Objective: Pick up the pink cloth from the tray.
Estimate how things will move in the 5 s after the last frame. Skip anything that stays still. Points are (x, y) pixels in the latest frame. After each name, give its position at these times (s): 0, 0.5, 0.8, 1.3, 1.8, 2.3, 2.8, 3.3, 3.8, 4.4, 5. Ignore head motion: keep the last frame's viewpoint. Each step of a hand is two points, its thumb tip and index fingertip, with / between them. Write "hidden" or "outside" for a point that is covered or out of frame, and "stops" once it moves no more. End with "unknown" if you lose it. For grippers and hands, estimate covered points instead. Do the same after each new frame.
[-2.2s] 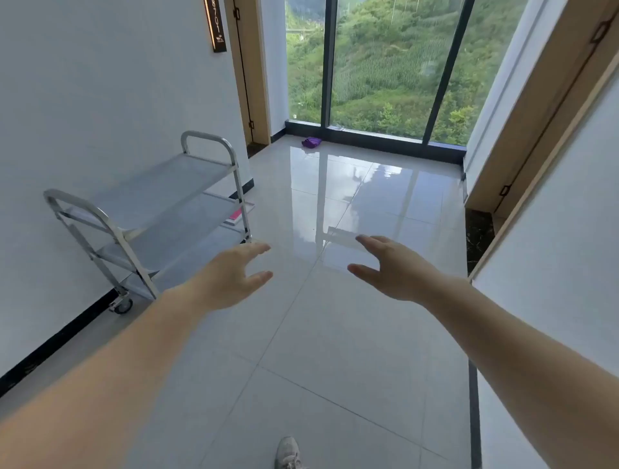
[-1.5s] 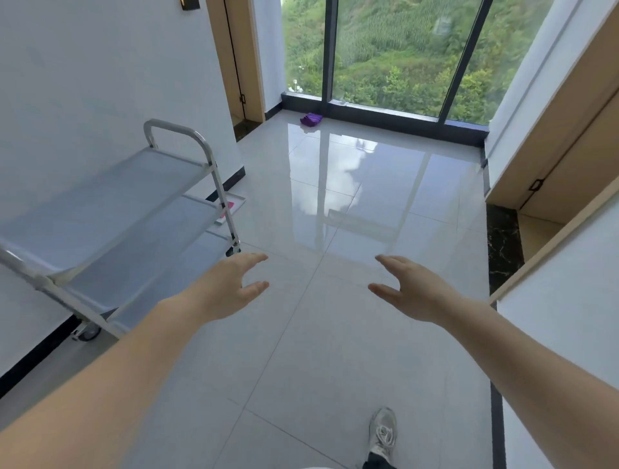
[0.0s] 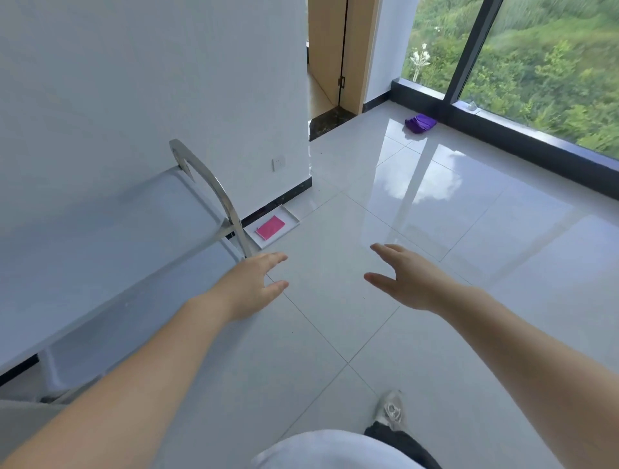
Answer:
pink cloth: (270, 227) (270, 227) (270, 227) (270, 227) (270, 227) (270, 227) (270, 227) (270, 227) (270, 227) (268, 225) (252, 175)
left hand: (288, 279)/(288, 251) (328, 201)/(319, 186) (325, 181)/(315, 171) (286, 131)/(279, 123) (268, 120)/(260, 118) (273, 120)/(262, 121) (259, 150)/(254, 151) (265, 203)/(260, 203) (267, 226)/(263, 226) (263, 230)/(262, 228) (245, 177)/(240, 172)
right hand: (366, 271)/(372, 241) (382, 184)/(376, 169) (366, 158)/(357, 146) (318, 111)/(314, 105) (293, 104)/(286, 101) (288, 106)/(280, 107) (275, 133)/(270, 135) (276, 193)/(273, 194) (280, 221)/(275, 221) (277, 220)/(276, 221) (255, 168)/(254, 172)

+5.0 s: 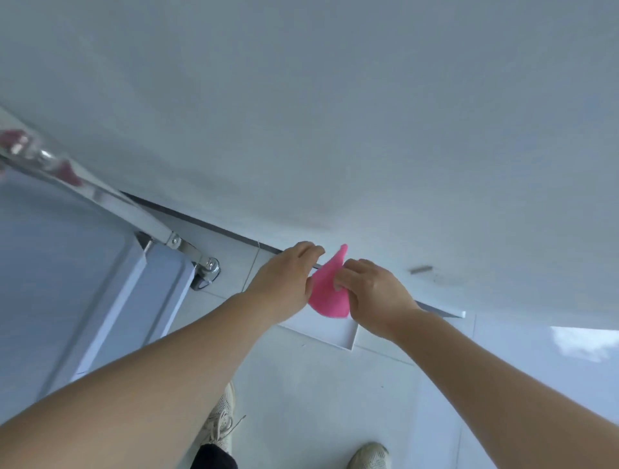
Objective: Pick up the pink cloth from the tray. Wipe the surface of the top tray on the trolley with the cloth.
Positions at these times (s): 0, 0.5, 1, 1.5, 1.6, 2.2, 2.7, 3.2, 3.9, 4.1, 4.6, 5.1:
pink cloth: (330, 288) hidden hidden hidden hidden hidden hidden hidden hidden hidden hidden outside

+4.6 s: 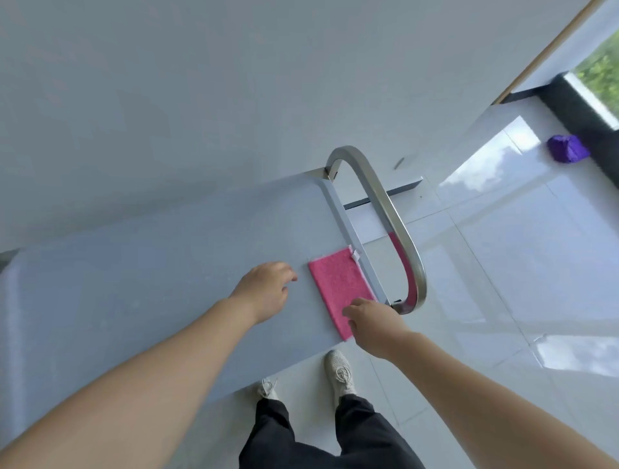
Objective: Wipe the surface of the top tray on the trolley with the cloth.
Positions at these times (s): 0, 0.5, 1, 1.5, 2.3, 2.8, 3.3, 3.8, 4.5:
pink cloth: (341, 290) (346, 292) (345, 292) (347, 281) (311, 203) (305, 214) (310, 268) (316, 306) (293, 269)
left hand: (283, 281)/(295, 272) (277, 353)/(274, 335) (269, 332)/(263, 315) (265, 333)/(265, 311) stops
right hand: (359, 320)/(347, 318) (345, 307)/(321, 285) (326, 294)/(326, 265) (329, 279)/(331, 252) (294, 203)/(297, 182) (288, 215)/(290, 193) (292, 270)/(292, 245) (295, 309)/(298, 282) (272, 275)/(269, 249)

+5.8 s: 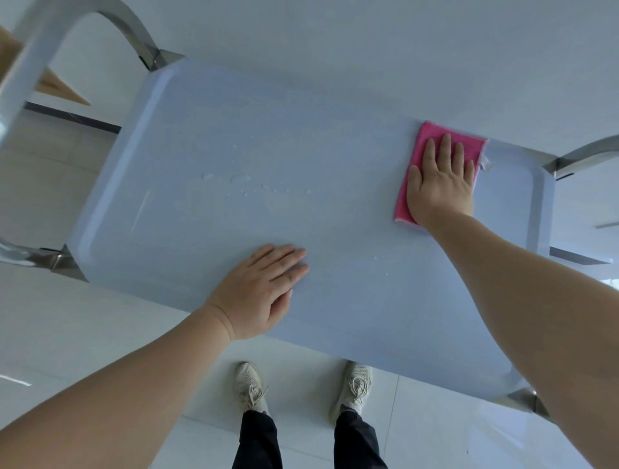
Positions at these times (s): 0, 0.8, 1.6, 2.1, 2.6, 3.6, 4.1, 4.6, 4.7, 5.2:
pink cloth: (440, 177) (382, 284) (367, 245) (395, 161) (344, 174) (324, 207) (275, 281) (272, 275) (273, 260) (283, 165)
left hand: (287, 286)/(301, 267) (284, 289)/(301, 269) (284, 292)/(302, 270) (286, 293)/(302, 270) (285, 294)/(300, 272) (186, 268)/(205, 246) stops
right hand: (416, 165)/(435, 139) (355, 273)/(373, 242) (339, 239)/(348, 209) (369, 153)/(384, 125) (317, 168)/(327, 137) (297, 201)/(310, 169) (246, 269)/(270, 235) (242, 266)/(262, 234) (243, 253)/(260, 220) (256, 160)/(265, 129)

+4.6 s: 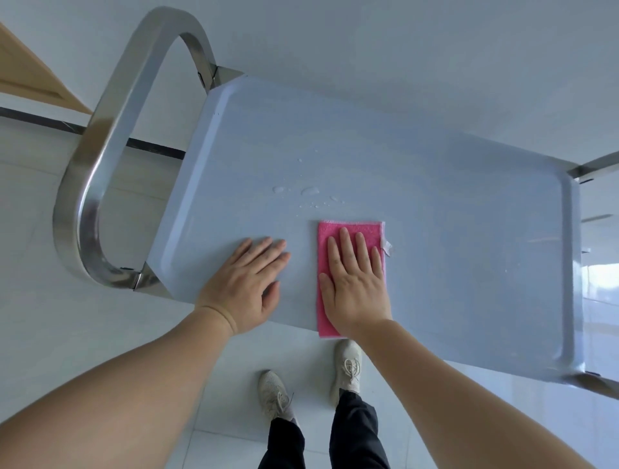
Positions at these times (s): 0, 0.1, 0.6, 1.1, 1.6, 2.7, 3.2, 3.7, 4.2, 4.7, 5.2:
pink cloth: (352, 278) (351, 265) (348, 175) (333, 139) (316, 209) (324, 258) (310, 250) (284, 158) (279, 121) (263, 151) (242, 248)
left hand: (275, 280)/(282, 255) (275, 280)/(282, 254) (275, 278)/(282, 255) (269, 274)/(270, 247) (268, 273)/(271, 248) (114, 162)/(125, 121) (113, 167)/(116, 102) (100, 168)/(121, 107) (105, 166)/(120, 104) (107, 168)/(120, 114) (96, 160)/(119, 108)
right hand: (325, 271)/(334, 240) (325, 259)/(332, 228) (324, 170)/(328, 141) (309, 132)/(319, 105) (290, 204)/(295, 175) (299, 257)/(305, 228) (282, 248)/(291, 221) (256, 156)/(257, 129) (252, 118)/(250, 91) (235, 148)/(242, 121) (214, 252)/(224, 223)

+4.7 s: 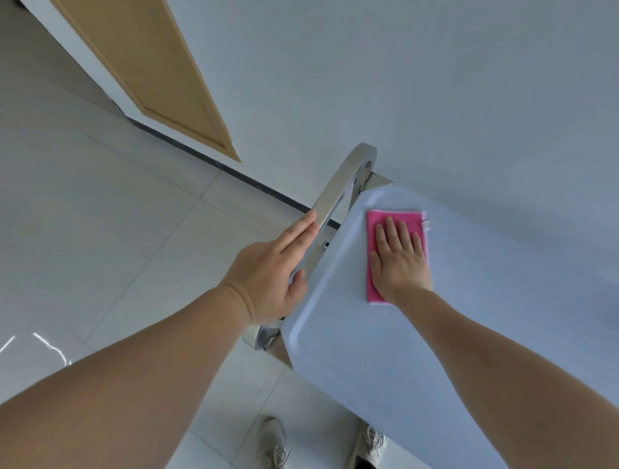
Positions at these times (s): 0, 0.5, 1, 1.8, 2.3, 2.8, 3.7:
pink cloth: (398, 256) (358, 341) (358, 323) (387, 220) (375, 228) (348, 278) (313, 350)
right hand: (375, 250)/(383, 223) (334, 337)/(345, 309) (338, 321)/(343, 290) (366, 211)/(372, 187) (353, 220)/(357, 197) (326, 276)/(326, 245) (289, 378)/(281, 341)

